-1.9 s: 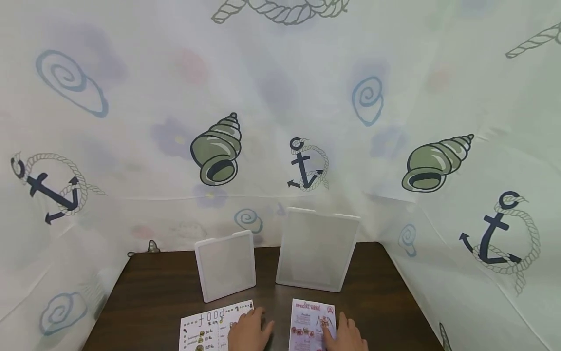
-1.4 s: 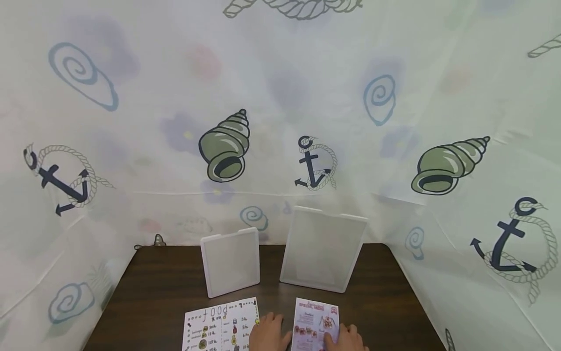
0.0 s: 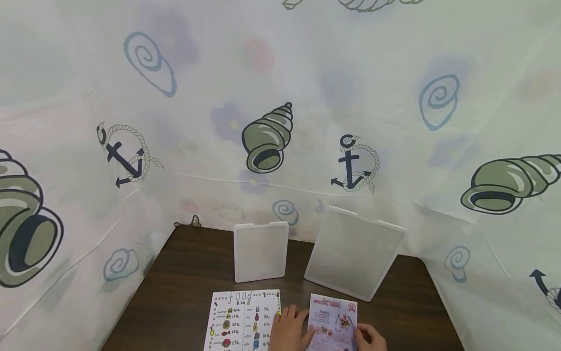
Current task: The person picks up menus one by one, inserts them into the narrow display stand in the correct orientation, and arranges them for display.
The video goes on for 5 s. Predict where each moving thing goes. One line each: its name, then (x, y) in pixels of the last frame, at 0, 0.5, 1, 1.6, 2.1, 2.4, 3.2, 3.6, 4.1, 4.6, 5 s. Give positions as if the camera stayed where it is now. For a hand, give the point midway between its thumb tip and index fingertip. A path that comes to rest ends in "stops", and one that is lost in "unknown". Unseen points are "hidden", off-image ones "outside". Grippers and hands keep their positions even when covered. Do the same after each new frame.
small purple special menu: (331, 328) (321, 308) (304, 283) (290, 264) (280, 254) (274, 246) (270, 217) (269, 205) (266, 196) stops
left hand: (304, 320) (286, 298) (275, 291) (261, 278) (253, 274) (249, 262) (243, 235) (239, 222) (235, 215) stops
right hand: (346, 327) (338, 296) (322, 274) (299, 275) (288, 269) (284, 254) (279, 226) (276, 216) (274, 209) stops

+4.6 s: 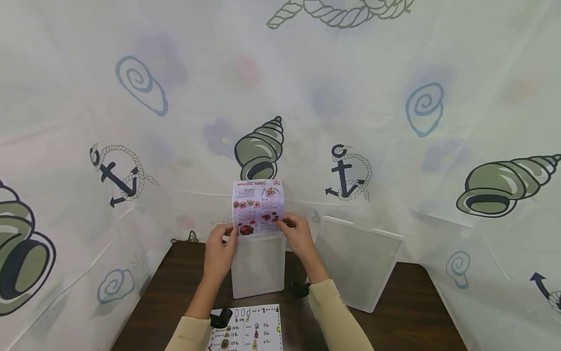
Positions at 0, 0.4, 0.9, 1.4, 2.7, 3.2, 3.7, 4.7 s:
small purple special menu: (259, 208) (258, 209) (258, 209) (259, 210) (259, 218) stops

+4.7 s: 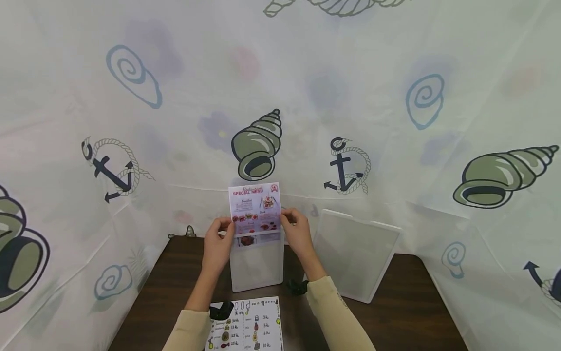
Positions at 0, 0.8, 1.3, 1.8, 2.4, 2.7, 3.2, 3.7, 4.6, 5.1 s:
small purple special menu: (256, 215) (257, 220) (258, 222) (257, 224) (257, 227) (258, 228) (257, 228) (257, 233) (258, 235) (259, 239)

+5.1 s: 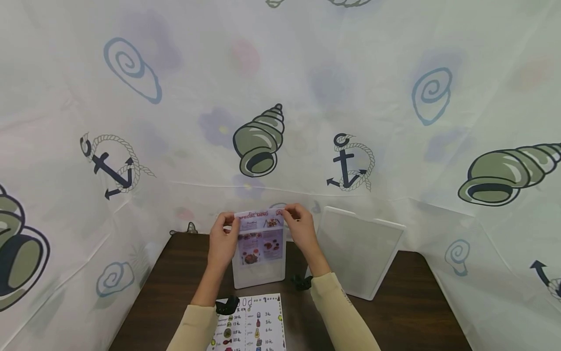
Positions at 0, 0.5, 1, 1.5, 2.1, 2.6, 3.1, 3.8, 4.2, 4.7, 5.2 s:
small purple special menu: (261, 237) (261, 241) (261, 244) (260, 248) (260, 252) stops
left hand: (231, 218) (230, 219) (230, 221) (230, 224) (229, 229) (229, 229) (229, 229) (226, 228) (216, 241) (211, 270) (203, 294)
right hand: (275, 211) (274, 215) (274, 217) (274, 222) (273, 224) (273, 224) (273, 224) (279, 220) (284, 229) (281, 258) (276, 281)

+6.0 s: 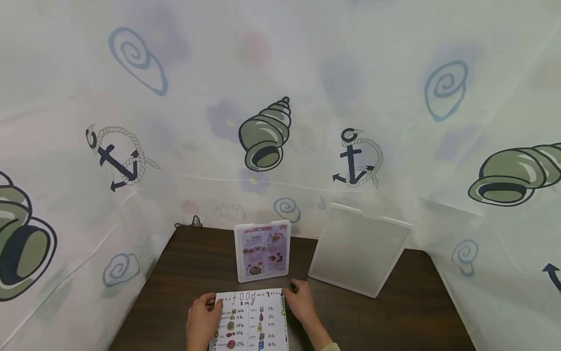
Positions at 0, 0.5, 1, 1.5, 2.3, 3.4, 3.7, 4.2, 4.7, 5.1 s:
large white hand-drawn food menu: (249, 334) (250, 335) (252, 336) (251, 337) (250, 337) (250, 338) (251, 336) (255, 330) (257, 323) (258, 316)
left hand: (211, 296) (215, 298) (217, 299) (216, 305) (218, 305) (218, 305) (216, 302) (217, 298) (223, 292) (225, 282)
right hand: (280, 283) (278, 281) (276, 282) (280, 283) (275, 286) (272, 299) (273, 296) (278, 288) (280, 280) (281, 284)

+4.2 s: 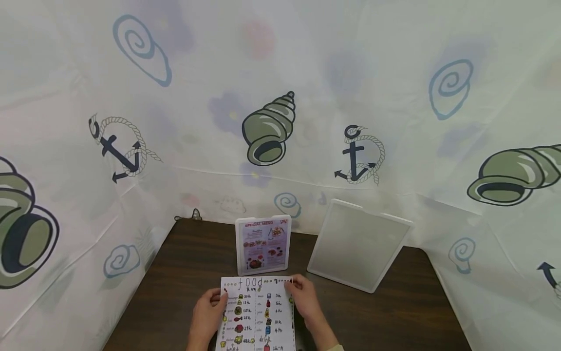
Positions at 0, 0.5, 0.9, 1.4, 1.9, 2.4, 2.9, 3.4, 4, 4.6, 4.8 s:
large white hand-drawn food menu: (255, 323) (257, 316) (258, 309) (262, 299) (276, 283) (284, 267) (286, 259) (296, 253) (306, 236) (306, 226) (309, 230)
left hand: (217, 291) (223, 285) (225, 276) (230, 264) (239, 262) (245, 259) (246, 251) (252, 250) (256, 252) (257, 241) (258, 238)
right hand: (277, 282) (280, 274) (281, 278) (287, 278) (302, 264) (311, 256) (311, 258) (319, 252) (330, 241) (327, 244) (327, 246)

